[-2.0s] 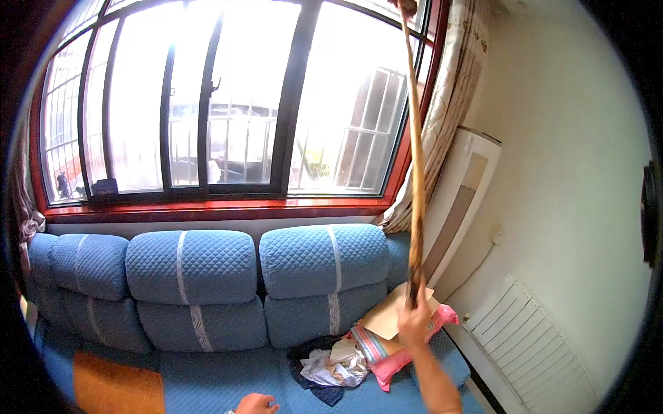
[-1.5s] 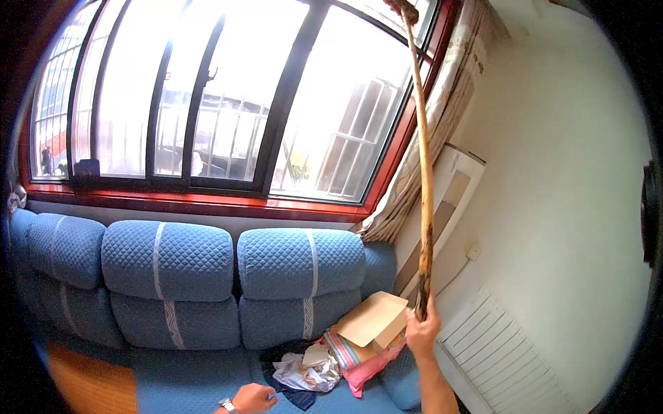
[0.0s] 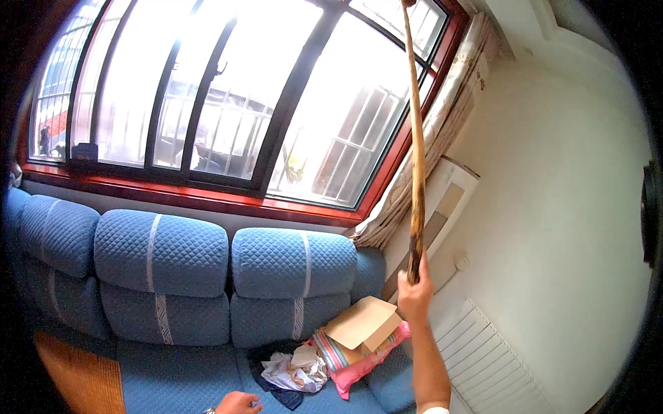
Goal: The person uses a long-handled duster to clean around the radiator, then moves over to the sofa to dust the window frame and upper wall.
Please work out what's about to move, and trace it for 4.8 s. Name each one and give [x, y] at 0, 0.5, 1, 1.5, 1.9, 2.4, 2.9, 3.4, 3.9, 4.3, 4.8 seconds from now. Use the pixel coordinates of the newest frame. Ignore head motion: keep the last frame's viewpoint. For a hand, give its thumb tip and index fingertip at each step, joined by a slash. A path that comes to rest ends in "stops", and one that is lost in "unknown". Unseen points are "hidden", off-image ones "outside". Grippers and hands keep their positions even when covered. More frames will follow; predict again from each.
long wooden-handled duster: [417, 140] [394, 125] [368, 195] [388, 189] [389, 187] [391, 201] [386, 224] [388, 246] [383, 217] [378, 203] [392, 167]
left hand: [260, 406]/[253, 408] [256, 409]/[248, 409] [248, 396]/[241, 396] [225, 342]/[218, 342] [236, 335]/[218, 336] [245, 345]/[227, 345] [259, 411]/[232, 400] outside [224, 378]/[209, 391] [230, 380]/[216, 393] [245, 381]/[232, 394]
right hand: [404, 274]/[421, 252] [376, 257]/[395, 232] [345, 367]/[363, 349] [372, 321]/[389, 305] [375, 294]/[392, 278] [372, 317]/[390, 300] [367, 322]/[384, 303] [372, 329]/[392, 308] [365, 363]/[383, 343] [360, 369]/[377, 350] [374, 292]/[393, 267]

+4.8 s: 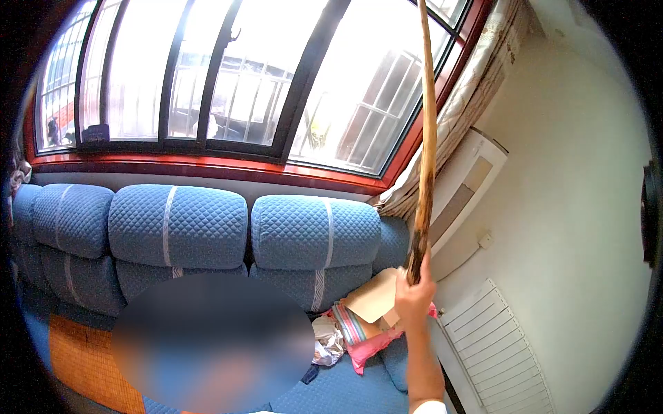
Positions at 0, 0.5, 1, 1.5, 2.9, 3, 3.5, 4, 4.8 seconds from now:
long wooden-handled duster: [429, 135] [415, 160] [440, 177] [422, 176] [399, 193] [404, 195] [435, 190] [433, 190] [347, 186]
left hand: [261, 365]/[246, 378] [266, 375]/[253, 389] [283, 378]/[268, 390] [266, 375]/[253, 388] [385, 300]/[389, 315] [390, 293]/[392, 309] [416, 259]/[413, 278] [417, 292]/[414, 293] [348, 344]/[343, 343]
right hand: [403, 272]/[425, 245] [389, 315]/[413, 291] [418, 353]/[432, 336] [396, 345]/[401, 344] [369, 361]/[360, 367] [371, 356]/[362, 364] [393, 318]/[383, 328] [372, 333]/[381, 338] [307, 385]/[318, 387]

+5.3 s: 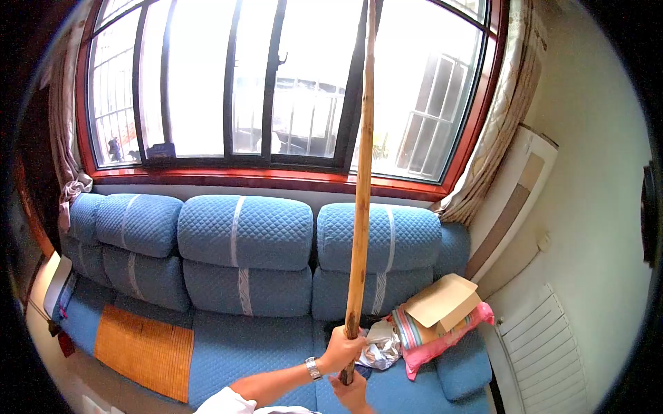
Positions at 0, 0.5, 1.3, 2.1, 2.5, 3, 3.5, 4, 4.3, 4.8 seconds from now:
long wooden-handled duster: [364, 181] [369, 158] [343, 210] [331, 218] [327, 219] [310, 185] [273, 177] [283, 162] [293, 162] [321, 101]
left hand: [366, 338]/[361, 334] [378, 285]/[373, 287] [344, 327]/[319, 321] [328, 325]/[305, 321] [331, 325]/[305, 321] [304, 334]/[286, 337] [248, 327]/[233, 330] [261, 332]/[248, 337] [284, 338]/[275, 348] [324, 237]/[319, 260]
right hand: [329, 376]/[339, 380] [341, 338]/[352, 341] [314, 342]/[322, 343] [301, 341]/[309, 344] [303, 340]/[309, 341] [283, 342]/[286, 338] [234, 343]/[235, 345] [255, 358]/[248, 361] [276, 353]/[264, 359] [326, 364]/[321, 362]

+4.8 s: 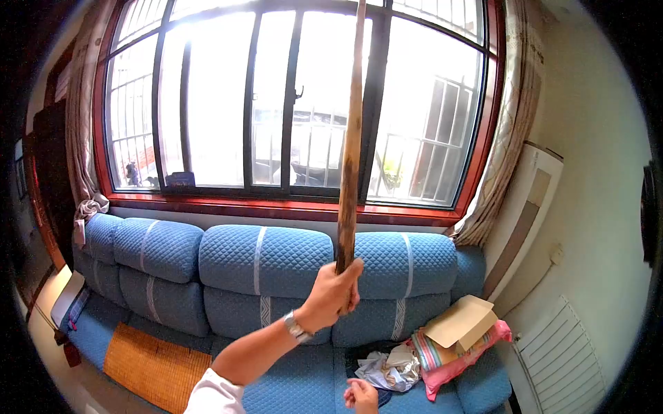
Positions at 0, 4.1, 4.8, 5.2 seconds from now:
long wooden-handled duster: [353, 140] [202, 191] [203, 144] [222, 147]
left hand: [360, 261]/[354, 282] [212, 357]/[208, 353] [216, 244]/[214, 243] [236, 261]/[233, 256]
right hand: [355, 383]/[349, 381] outside stops

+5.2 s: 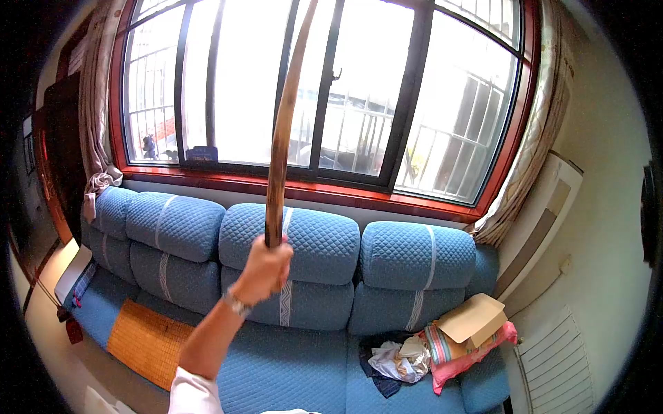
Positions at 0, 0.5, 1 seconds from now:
long wooden-handled duster: [284, 122] [299, 177] [313, 173]
left hand: [292, 249]/[287, 243] [299, 363]/[294, 360] [320, 368]/[314, 366]
right hand: [356, 407]/[353, 411] [319, 304]/[304, 302] [291, 254]/[294, 248]

